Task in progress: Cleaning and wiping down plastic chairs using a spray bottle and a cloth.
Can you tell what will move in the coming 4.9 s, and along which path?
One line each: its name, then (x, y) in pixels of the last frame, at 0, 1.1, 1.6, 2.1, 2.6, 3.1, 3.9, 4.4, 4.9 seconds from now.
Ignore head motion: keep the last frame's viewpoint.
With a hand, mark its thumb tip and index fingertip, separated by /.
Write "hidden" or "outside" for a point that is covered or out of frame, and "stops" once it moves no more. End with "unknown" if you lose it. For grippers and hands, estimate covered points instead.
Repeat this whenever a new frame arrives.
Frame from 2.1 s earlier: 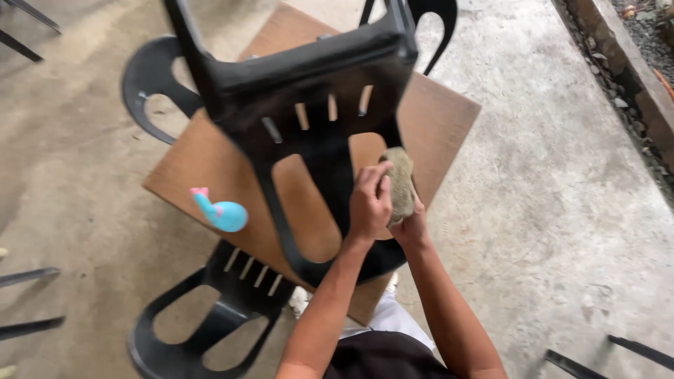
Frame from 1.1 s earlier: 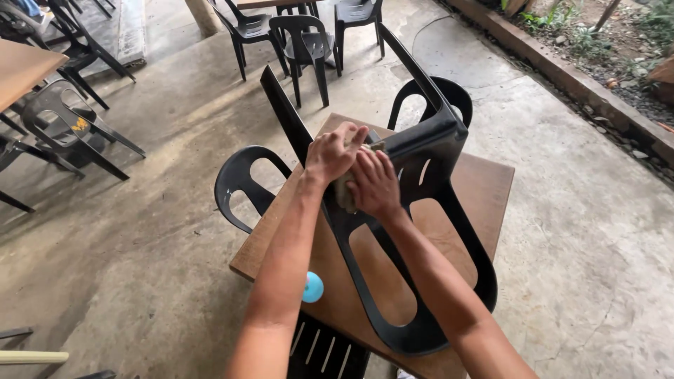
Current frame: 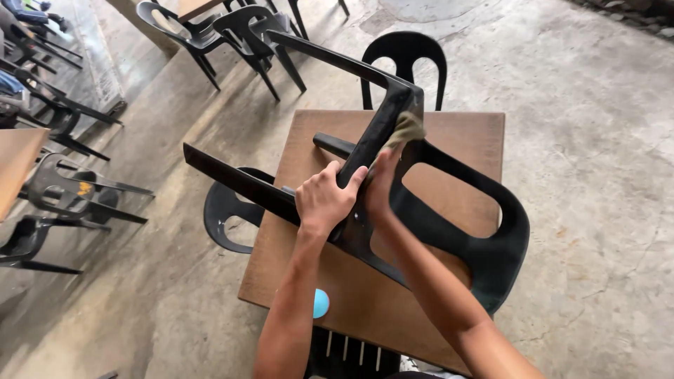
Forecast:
black plastic chair: (392, 195) (389, 191) (406, 205) (405, 178) (394, 174) (382, 200) (316, 202) (345, 209) (338, 207)
olive green cloth: (402, 135) (394, 177) (399, 159) (377, 187) (372, 219) (379, 245) (392, 284) (389, 290) (348, 256)
left hand: (362, 168)/(338, 169) (355, 185)/(357, 139) (368, 185)/(378, 147) (373, 143)/(370, 135) (386, 139)/(371, 133) (381, 165)/(368, 152) (364, 299)/(362, 307) (370, 317)/(367, 335) (376, 314)/(361, 329)
right hand: (386, 152)/(401, 133) (385, 178)/(394, 173) (378, 185)/(377, 160) (367, 192)/(352, 183) (371, 246)/(372, 230) (385, 271)/(378, 253) (408, 314)/(395, 301) (388, 317)/(380, 296) (355, 270)/(349, 246)

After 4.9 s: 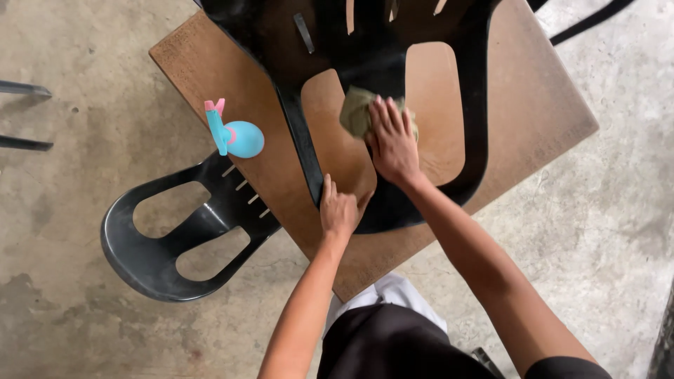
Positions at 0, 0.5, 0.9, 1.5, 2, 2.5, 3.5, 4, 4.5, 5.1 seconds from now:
black plastic chair: (371, 53) (352, 52) (350, 46) (334, 7) (307, 14) (297, 28) (321, 28) (317, 10) outside outside
olive green cloth: (369, 116) (362, 156) (340, 87) (352, 132) (400, 94) (388, 123) (390, 144) (401, 125) outside outside
left hand: (372, 188)/(346, 199) (360, 181)/(356, 183) (387, 182)/(357, 186) (347, 135)/(319, 122) (349, 138)/(348, 115) (350, 116)/(318, 110) (354, 128)/(329, 126) (366, 117)/(333, 108) outside outside
right hand: (369, 135)/(374, 105) (364, 179)/(359, 145) (338, 99)/(325, 91) (365, 152)/(351, 133) (415, 98)/(403, 93) (415, 123)/(394, 125) (408, 157)/(391, 156) (386, 106)/(384, 108) outside outside

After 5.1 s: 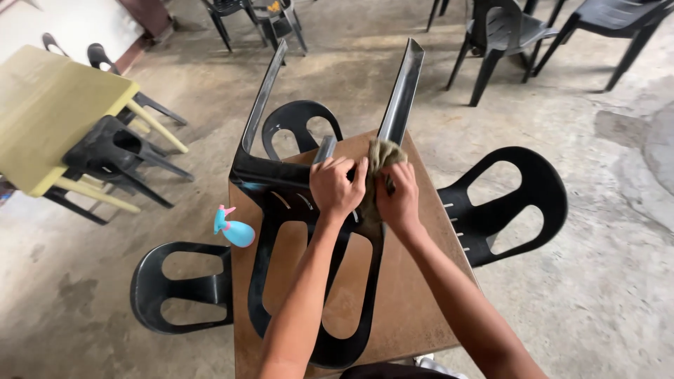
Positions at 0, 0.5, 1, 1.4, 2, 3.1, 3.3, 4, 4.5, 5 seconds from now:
black plastic chair: (311, 216) (327, 222) (330, 229) (332, 223) (352, 210) (347, 204) (345, 210) (357, 198) (374, 186) (345, 208)
olive green cloth: (379, 174) (361, 218) (396, 135) (396, 137) (417, 214) (387, 249) (390, 252) (418, 233) (427, 194) (369, 168)
left hand: (363, 160)/(356, 170) (359, 158)/(354, 174) (367, 188)/(355, 204) (373, 184)/(360, 199) (418, 183)/(409, 193) (420, 192)/(415, 182) (414, 193)/(409, 183) (425, 142)/(405, 151) (414, 149)/(378, 141) (414, 220)/(386, 199)
right hand: (382, 178)/(383, 173) (361, 208)/(362, 194) (401, 107)/(405, 102) (398, 92)/(403, 96) (429, 202)/(427, 203) (407, 216)/(391, 210) (409, 219)/(395, 224) (409, 216)/(413, 192) (409, 185)/(408, 159) (359, 181)/(354, 154)

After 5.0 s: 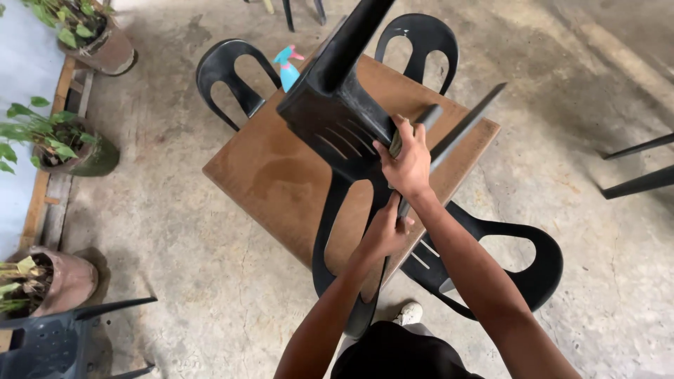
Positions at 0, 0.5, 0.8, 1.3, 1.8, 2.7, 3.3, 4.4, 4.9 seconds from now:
black plastic chair: (363, 158) (361, 161) (367, 150) (387, 138) (382, 145) (380, 183) (389, 177) (399, 141) (362, 172)
olive green cloth: (397, 142) (365, 144) (380, 147) (383, 155) (353, 222) (347, 216) (372, 242) (396, 239) (345, 142)
left hand: (403, 221)/(399, 182) (376, 185)/(378, 165) (382, 170)/(380, 156) (363, 160)/(365, 168) (321, 208)/(339, 205) (314, 230)/(349, 222) (353, 230)/(363, 237) (347, 231)/(338, 225) (322, 200)/(305, 197)
right hand: (377, 145)/(395, 116) (374, 137)/(369, 117) (390, 141)/(384, 121) (380, 149)/(385, 118) (350, 236)/(350, 204) (353, 211)/(358, 187) (384, 232)/(381, 222) (385, 225)/(417, 208) (337, 154)/(343, 141)

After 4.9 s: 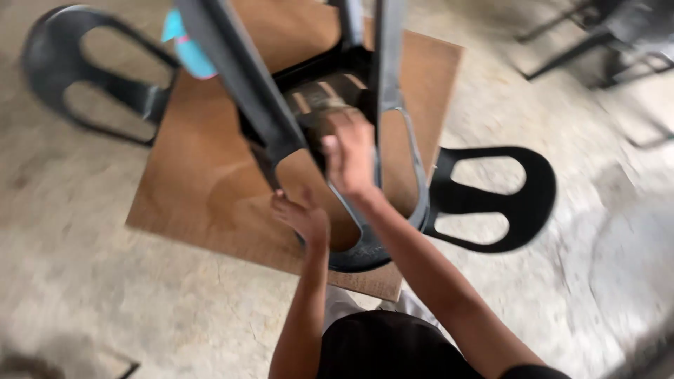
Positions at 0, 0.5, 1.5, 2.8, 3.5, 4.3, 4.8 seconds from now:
black plastic chair: (337, 137) (314, 137) (338, 108) (339, 104) (347, 122) (351, 129) (337, 101)
olive green cloth: (332, 121) (329, 136) (376, 208) (381, 198) (415, 221) (374, 228) (297, 221)
left hand: (303, 187)/(280, 190) (293, 150)/(285, 151) (329, 201)/(344, 190) (355, 207)/(364, 211) (354, 210)/(363, 212) (328, 235)/(333, 216) (295, 238)/(281, 214)
right hand: (326, 140)/(330, 122) (322, 149)/(329, 126) (385, 219)/(371, 211) (391, 209)/(379, 193) (424, 209)/(417, 206) (378, 231)/(376, 217) (302, 228)/(294, 212)

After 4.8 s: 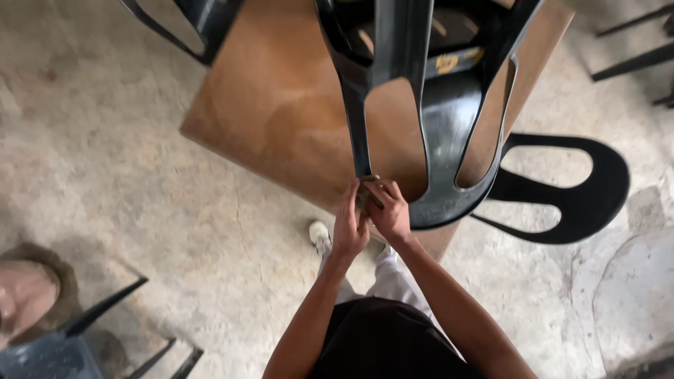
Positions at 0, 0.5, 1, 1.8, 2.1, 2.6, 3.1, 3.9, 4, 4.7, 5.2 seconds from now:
black plastic chair: (442, 79) (401, 76) (396, 72) (409, 89) (401, 94) (406, 81) (393, 52) (382, 61) (376, 58) (393, 72) (422, 51)
olive green cloth: (368, 193) outside outside (378, 121) outside (381, 119) (324, 82) (317, 62) hidden hidden hidden
left hand: (364, 210)/(359, 182) outside outside outside/(390, 2) (342, 11)/(379, 11) (334, 14)/outside (307, 46)/(308, 19) (274, 76)/(309, 73) (270, 72)/(307, 70) (283, 78)/(315, 77) (341, 161)/(349, 158)
right hand: (370, 201)/(368, 184) outside (365, 12)/outside (383, 117)/(374, 99) outside (373, 113)/(368, 94) (325, 91)/(312, 67) (281, 49)/(285, 29) (283, 46)/(287, 31) (299, 97)/(298, 67) (358, 180)/(347, 166)

